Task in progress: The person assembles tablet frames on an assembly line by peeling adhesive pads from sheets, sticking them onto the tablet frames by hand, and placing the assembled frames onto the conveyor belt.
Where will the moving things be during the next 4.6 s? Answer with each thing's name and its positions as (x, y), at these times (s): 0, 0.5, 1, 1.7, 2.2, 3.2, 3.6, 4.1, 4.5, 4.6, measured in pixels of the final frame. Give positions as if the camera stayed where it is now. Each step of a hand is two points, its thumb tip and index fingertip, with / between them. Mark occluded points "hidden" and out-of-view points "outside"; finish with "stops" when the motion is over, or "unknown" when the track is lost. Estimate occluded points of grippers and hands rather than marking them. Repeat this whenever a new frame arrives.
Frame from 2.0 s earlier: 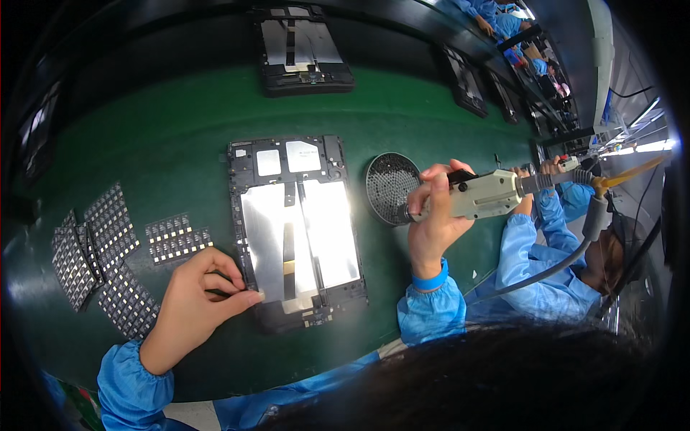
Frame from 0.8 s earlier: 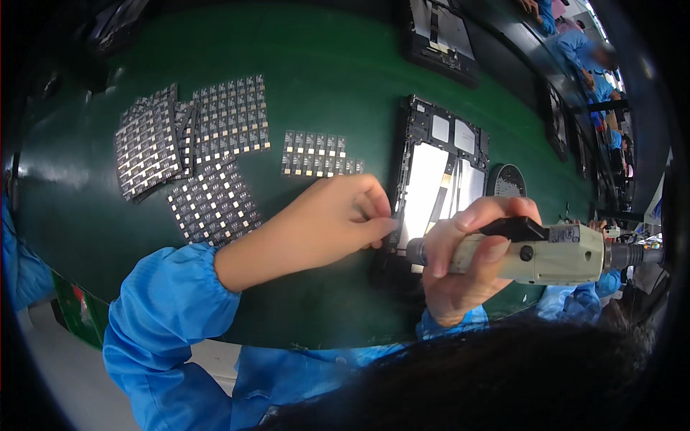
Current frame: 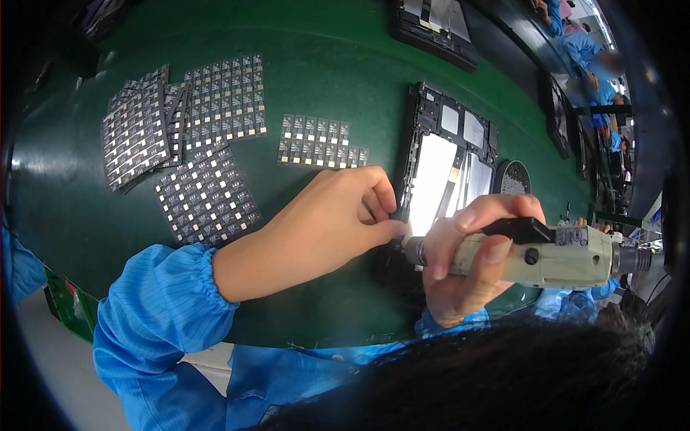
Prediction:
electric screwdriver: (544, 258) (534, 262) (542, 256) (590, 255) (591, 246) (582, 247) (602, 269) (610, 274) (601, 276) (601, 277)
black tablet frame: (445, 181) (445, 181) (444, 182) (506, 59) (493, 48) stops
black tablet frame: (434, 26) (434, 26) (434, 26) (434, 26) outside (462, 197) (483, 202) stops
short strip of small black parts: (319, 143) (319, 143) (319, 143) (319, 143) (319, 143) (319, 143) (378, 163) (391, 170) (381, 168) (381, 168)
left hand: (389, 227)/(384, 213) (394, 225)/(384, 210) (379, 276)/(376, 212) (496, 82)/(479, 67) outside (413, 278)/(429, 211) (407, 188)/(415, 144) (407, 165)/(407, 151) (451, 258)/(454, 247) (446, 260)/(452, 249)
right hand: (495, 249)/(519, 189) (479, 252)/(521, 178) (490, 255)/(517, 198) (582, 229)/(588, 219) (579, 221)/(583, 208) (568, 219)/(570, 215) (597, 250)/(598, 234) (606, 256)/(603, 237) (592, 258)/(586, 236) (592, 259)/(586, 236)

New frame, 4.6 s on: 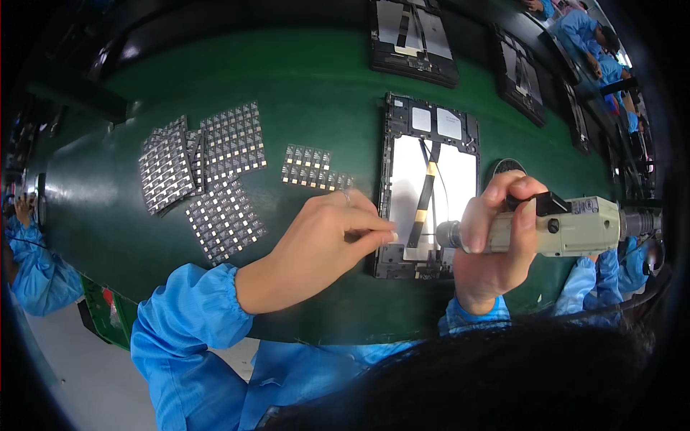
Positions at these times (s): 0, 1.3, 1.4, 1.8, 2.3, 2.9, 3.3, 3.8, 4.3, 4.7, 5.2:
electric screwdriver: (555, 228) (503, 206) (500, 206) (492, 200) (586, 222) (579, 208) (578, 207) (578, 202) (575, 200) (574, 197) (589, 213)
left hand: (381, 238)/(386, 227) (390, 240)/(369, 213) (389, 239)/(369, 214) (388, 236)/(370, 212) (375, 238)/(360, 209) (369, 242)/(357, 210) (369, 244)/(357, 211) (371, 242)/(359, 211) (371, 242)/(359, 210) (375, 241)/(364, 210) (381, 236)/(368, 211)
right hand: (531, 208)/(516, 184) (437, 179)/(451, 162) (435, 180)/(449, 163) (418, 186)/(421, 174) (560, 188)/(559, 179) (557, 176)/(557, 170) (559, 175)/(557, 170) (556, 173)/(555, 165) (556, 171)/(553, 164) (553, 166)/(549, 163) (581, 183)/(575, 169)

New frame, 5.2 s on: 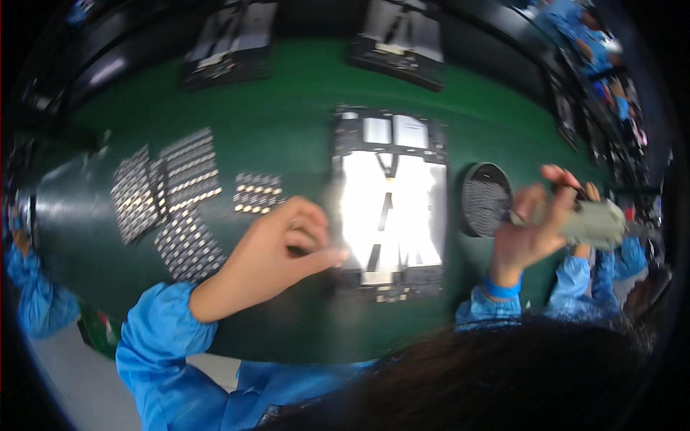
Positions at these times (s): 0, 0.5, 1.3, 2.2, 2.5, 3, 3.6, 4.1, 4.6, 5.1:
electric screwdriver: (577, 222) (434, 284) (424, 271) (599, 260) (592, 253) (594, 241) (593, 248) (552, 220) (546, 216) (549, 235)
black tablet frame: (388, 205) (388, 205) (388, 205) (460, 169) (476, 51) (391, 32) stops
black tablet frame: (399, 41) (399, 41) (399, 41) (399, 41) (399, 41) (325, 26) (343, 97) (365, 191) stops
round perforated screw tray: (486, 199) (486, 199) (486, 199) (486, 199) (486, 199) (486, 199) (486, 199) (486, 199) (451, 195) (435, 201)
right hand: (567, 188)/(560, 170) (384, 276)/(407, 208) (375, 259)/(398, 210) (592, 236)/(591, 223) (574, 216)/(573, 191) (576, 222)/(561, 208) (568, 216)/(567, 202) (521, 187)/(525, 181) (515, 182)/(519, 176) (509, 204)/(519, 197)

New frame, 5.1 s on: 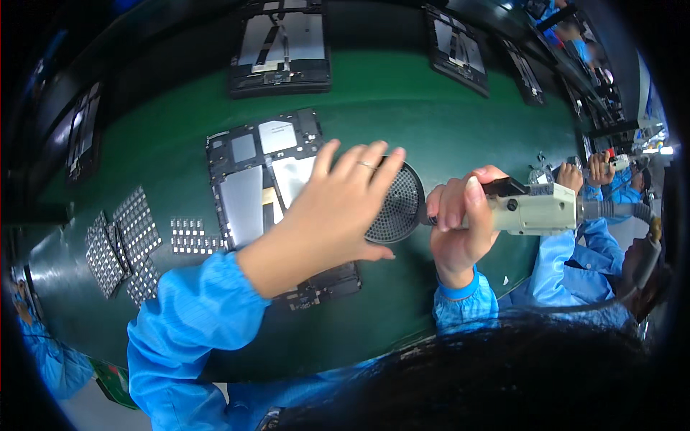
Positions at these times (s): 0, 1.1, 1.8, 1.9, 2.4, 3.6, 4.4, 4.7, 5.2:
electric screwdriver: (523, 209) (524, 193) (538, 190) (537, 191) (546, 189) (375, 242) (316, 246) (314, 238) (273, 236)
round perforated screw tray: (388, 200) (411, 190) stops
short strip of small black parts: (193, 237) (198, 244) (206, 243) (203, 245) (208, 253) (188, 245) stops
small black part: hidden hidden hidden hidden (207, 232) (253, 268) stops
left hand: (381, 238)/(393, 152) (200, 269)/(180, 227) (204, 247)/(193, 228) (201, 249)/(189, 230) (210, 243)/(203, 233) (254, 277)/(250, 267) (259, 284)/(248, 267) (258, 280)/(242, 268) (258, 280)/(238, 259)
right hand: (467, 185)/(477, 174) (476, 170)/(473, 163) (498, 169)/(488, 159) (495, 168)/(485, 159) (529, 176)/(510, 144) (287, 213)/(281, 173) (271, 224)/(268, 186) (266, 220)/(266, 182) (234, 223)/(246, 188)

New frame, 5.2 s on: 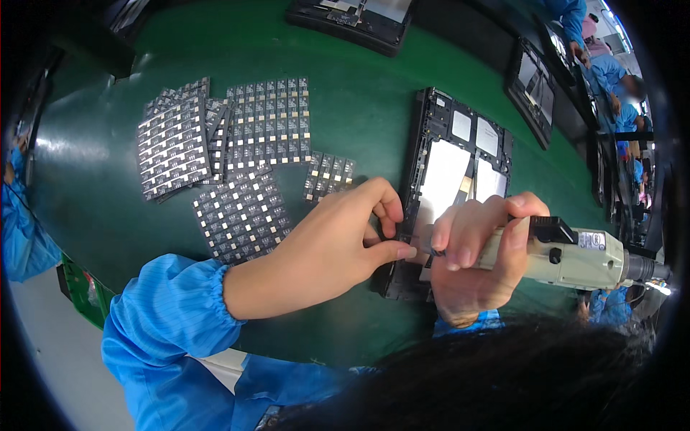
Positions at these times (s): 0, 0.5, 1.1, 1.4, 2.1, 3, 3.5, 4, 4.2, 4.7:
electric screwdriver: (558, 255) (559, 253) (580, 260) (591, 275) (582, 289) (565, 260) (546, 260) (539, 241) (532, 241) (598, 290)
left hand: (407, 251)/(391, 221) (412, 253)/(396, 222) (408, 259)/(397, 228) (410, 270)/(414, 238) (404, 267)/(414, 249) (400, 255)/(392, 220) (397, 255)/(392, 221) (395, 252)/(391, 218) (396, 248)/(391, 216) (385, 248)/(395, 181)
right hand: (528, 227)/(514, 195) (529, 230)/(513, 197) (566, 231)/(548, 203) (585, 247)/(571, 215) (573, 280)/(559, 231) (536, 230)/(515, 204) (513, 227)/(496, 204) (459, 207)/(463, 191) (446, 222)/(456, 190) (581, 260)/(582, 249)

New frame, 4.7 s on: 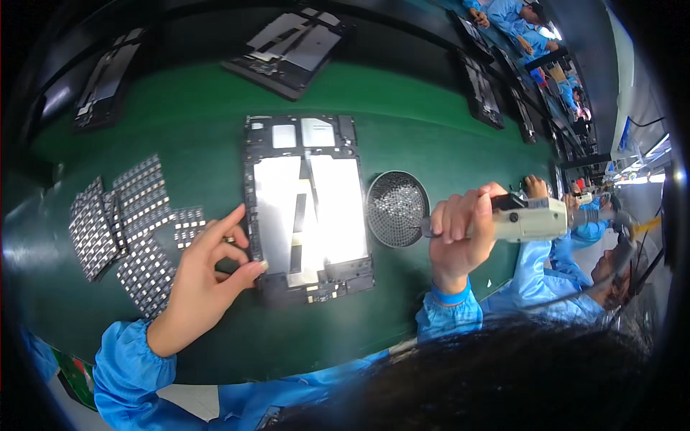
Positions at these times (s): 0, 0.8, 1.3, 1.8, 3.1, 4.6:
electric screwdriver: (523, 220) (502, 214) (510, 237) (354, 262) (510, 251) (544, 218)
black tablet frame: (306, 209) (306, 209) (306, 209) (306, 209) (304, 208) (207, 63)
left hand: (258, 270)/(245, 209) (256, 273)/(242, 212) (264, 256)/(248, 202) (266, 255)/(252, 203) (286, 313)/(263, 251) (179, 115)/(169, 54)
right hand: (480, 199)/(477, 186) (463, 195)/(462, 187) (467, 218)/(454, 193) (294, 250)/(295, 227) (480, 258)/(453, 179) (526, 224)/(507, 192)

